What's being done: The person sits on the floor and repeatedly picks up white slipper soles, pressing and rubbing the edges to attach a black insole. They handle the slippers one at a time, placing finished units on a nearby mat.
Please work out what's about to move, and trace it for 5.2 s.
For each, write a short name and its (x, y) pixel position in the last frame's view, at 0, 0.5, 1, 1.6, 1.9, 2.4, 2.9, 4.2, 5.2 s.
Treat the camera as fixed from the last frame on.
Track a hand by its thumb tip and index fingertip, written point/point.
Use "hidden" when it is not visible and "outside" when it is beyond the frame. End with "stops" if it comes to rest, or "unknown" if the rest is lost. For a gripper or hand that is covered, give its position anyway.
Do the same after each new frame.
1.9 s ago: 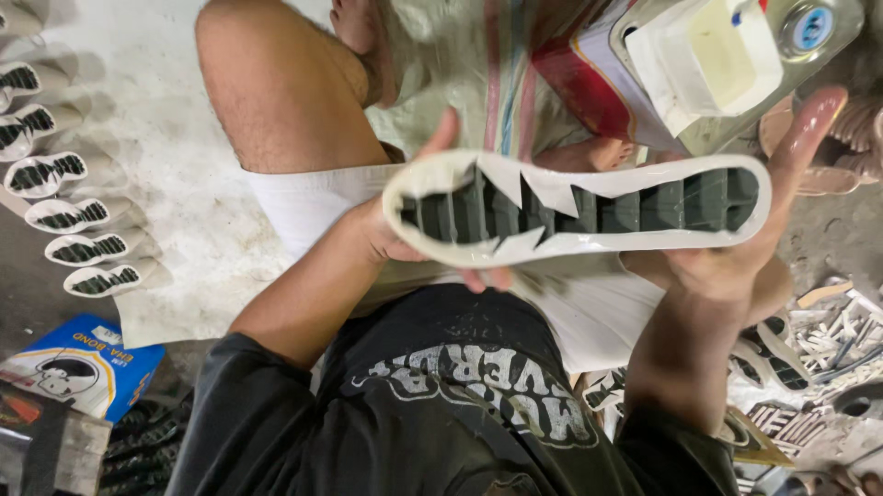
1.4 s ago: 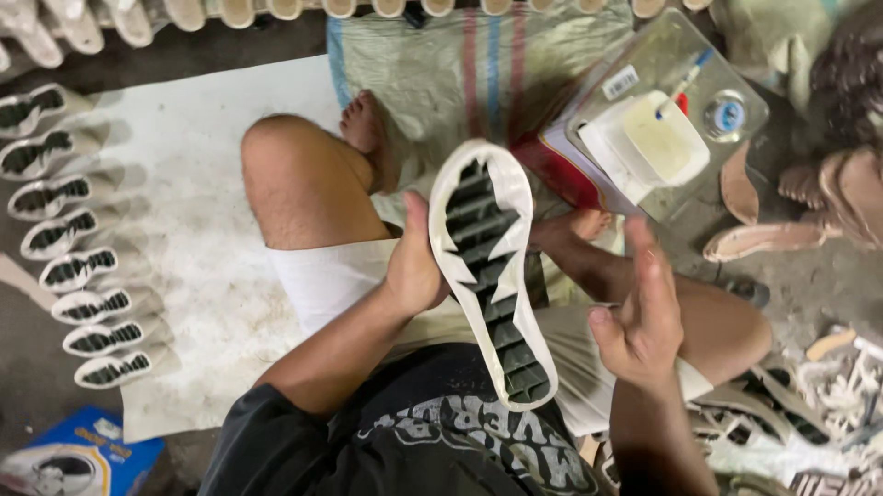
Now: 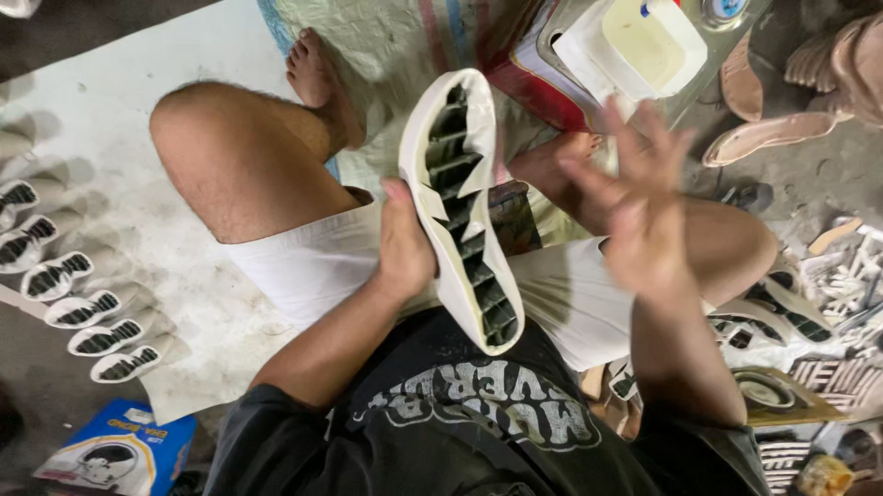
white wedge sole with black ribbed core: (462, 211) (471, 224) (465, 194) (453, 158) (375, 271) (116, 491) (206, 292) (231, 326) (228, 308)
left hand: (390, 186)/(448, 173) (398, 205)/(451, 205) (385, 192)/(443, 145) (483, 224)/(454, 143) (491, 342)/(340, 311) (320, 436)/outside (228, 288)/(266, 270) (236, 308)/(242, 316) (180, 374)/(186, 383)
right hand: (607, 194)/(562, 169) (499, 277)/(465, 182) (483, 340)/(441, 198) (541, 273)/(771, 328) (460, 369)/(645, 340) (320, 445)/outside (503, 150)/(524, 75) (431, 259)/(451, 216) (449, 256)/(470, 225)

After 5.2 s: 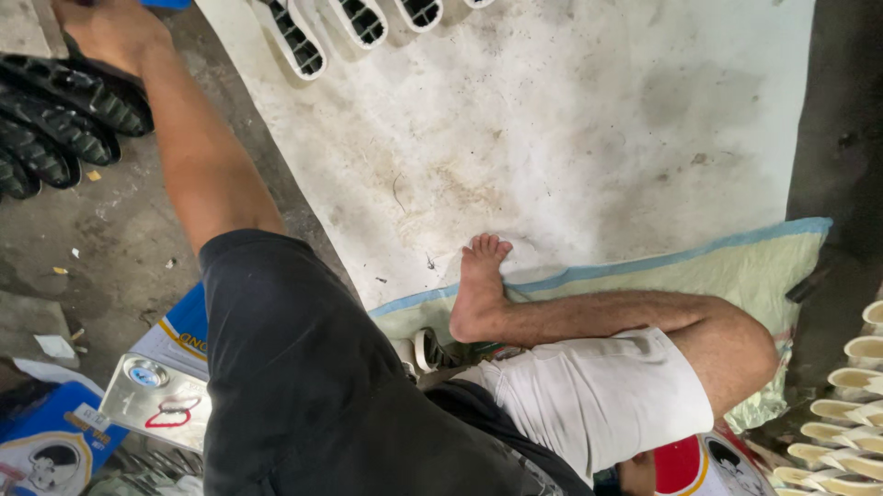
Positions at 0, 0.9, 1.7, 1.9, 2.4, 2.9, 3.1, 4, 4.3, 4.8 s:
white wedge sole with loose flaps: hidden hidden (702, 482) (702, 482) outside outside outside outside stops
left hand: outside (663, 450)/(677, 388) outside/(627, 464) (594, 493)/(598, 460) outside outside outside outside outside outside
right hand: (612, 419)/(629, 409) (665, 473)/(689, 454) (609, 445)/(624, 470) (611, 389)/(621, 409) outside outside outside outside stops

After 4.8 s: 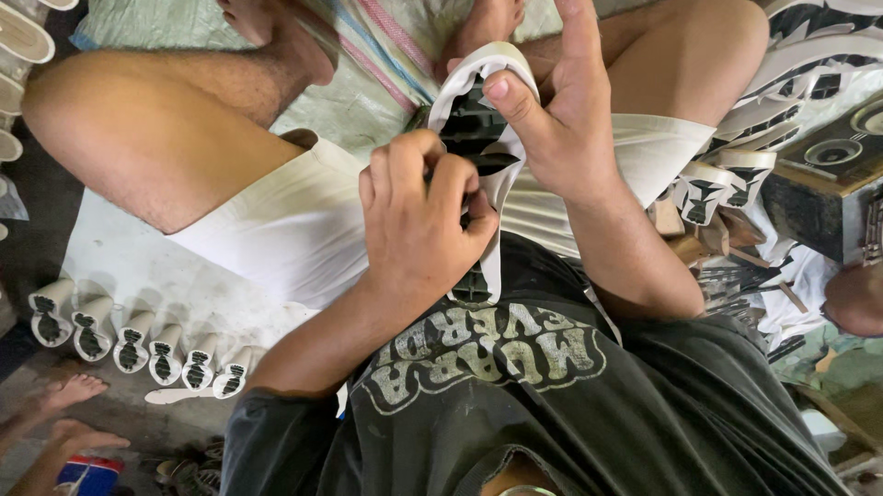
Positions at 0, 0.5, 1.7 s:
white wedge sole with loose flaps: (481, 168) (476, 162) (464, 131)
left hand: (476, 199)/(470, 188) (488, 199)/(484, 182) (407, 134)/(437, 93)

